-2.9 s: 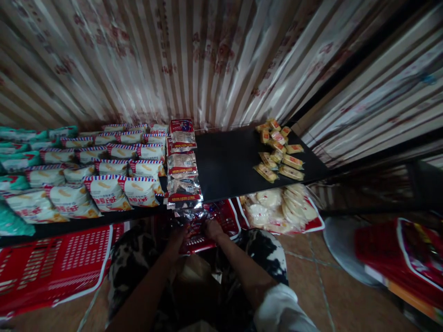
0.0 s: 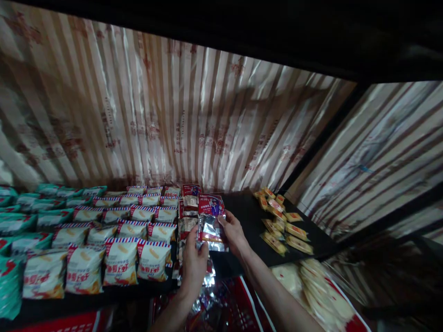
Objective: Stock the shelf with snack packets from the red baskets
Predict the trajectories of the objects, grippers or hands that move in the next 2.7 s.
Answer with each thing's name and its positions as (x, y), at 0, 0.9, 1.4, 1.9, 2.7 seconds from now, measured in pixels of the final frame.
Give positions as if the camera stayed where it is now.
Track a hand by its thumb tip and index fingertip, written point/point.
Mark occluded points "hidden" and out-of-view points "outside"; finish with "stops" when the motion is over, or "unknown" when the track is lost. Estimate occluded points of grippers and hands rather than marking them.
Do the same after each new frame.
red and silver snack packet: (212, 222) (194, 217) (193, 218) (190, 216) (189, 211)
left hand: (208, 243)/(199, 228) (195, 242)/(190, 226) (194, 245)/(190, 227) (193, 242)/(185, 226) (189, 238)/(185, 226)
right hand: (216, 216)/(217, 211) (202, 211)/(201, 208) (202, 211)/(201, 205) unknown

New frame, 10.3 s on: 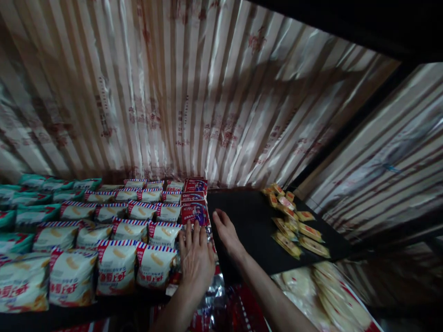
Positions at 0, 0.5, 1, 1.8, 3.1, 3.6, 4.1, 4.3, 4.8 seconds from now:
right hand: (215, 212)/(214, 211) (206, 208)/(201, 206) (206, 193)/(202, 192) unknown

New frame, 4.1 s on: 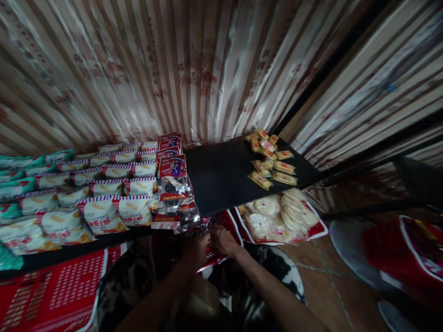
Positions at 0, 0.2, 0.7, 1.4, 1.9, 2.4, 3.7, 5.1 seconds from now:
red and silver snack packet: hidden (218, 254) (227, 249) (189, 186) (175, 150) (169, 147) hidden (170, 150)
left hand: (206, 242)/(213, 243) (214, 245)/(219, 245) (214, 234)/(210, 232) (191, 193)/(189, 187) (179, 175)/(174, 158) (177, 174)/(176, 163) (200, 192)/(189, 179) (201, 210)/(203, 208)
right hand: (212, 241)/(207, 239) (220, 247)/(214, 246) (238, 246)/(236, 254) (199, 178)/(197, 180) (182, 151)/(181, 148) (178, 152)/(182, 143) unknown

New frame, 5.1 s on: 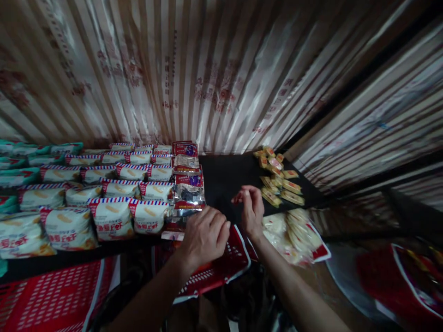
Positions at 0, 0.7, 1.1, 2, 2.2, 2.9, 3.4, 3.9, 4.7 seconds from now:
red and silver snack packet: hidden hidden hidden outside outside (207, 195) (192, 173) (191, 173) (188, 166)
left hand: (227, 224)/(225, 221) (235, 302)/(235, 297) (230, 304)/(232, 306) outside outside (201, 233)/(195, 207) (197, 219)/(196, 197) (196, 215)/(193, 197) (195, 212)/(195, 197)
right hand: (244, 192)/(239, 189) (229, 237)/(223, 232) (244, 247)/(235, 243) outside/(303, 330) outside/(291, 287) (216, 198)/(216, 186) (200, 176)/(202, 164) (201, 179)/(203, 164) (177, 167)/(178, 158)

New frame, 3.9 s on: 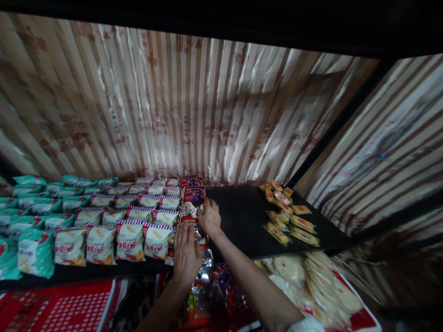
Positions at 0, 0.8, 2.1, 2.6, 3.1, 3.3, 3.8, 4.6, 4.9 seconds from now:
red and silver snack packet: hidden hidden hidden hidden (220, 326) outside (222, 299) (194, 218) (193, 219)
left hand: (195, 242)/(194, 225) (195, 240)/(195, 226) (224, 327)/outside (214, 316)/(219, 316) outside/(213, 317) outside (225, 323)/(223, 310) (191, 262)/(190, 241) (190, 263)/(192, 244)
right hand: (201, 210)/(203, 197) (182, 198)/(184, 191) (226, 277)/(222, 279) (225, 290)/(222, 290) unknown

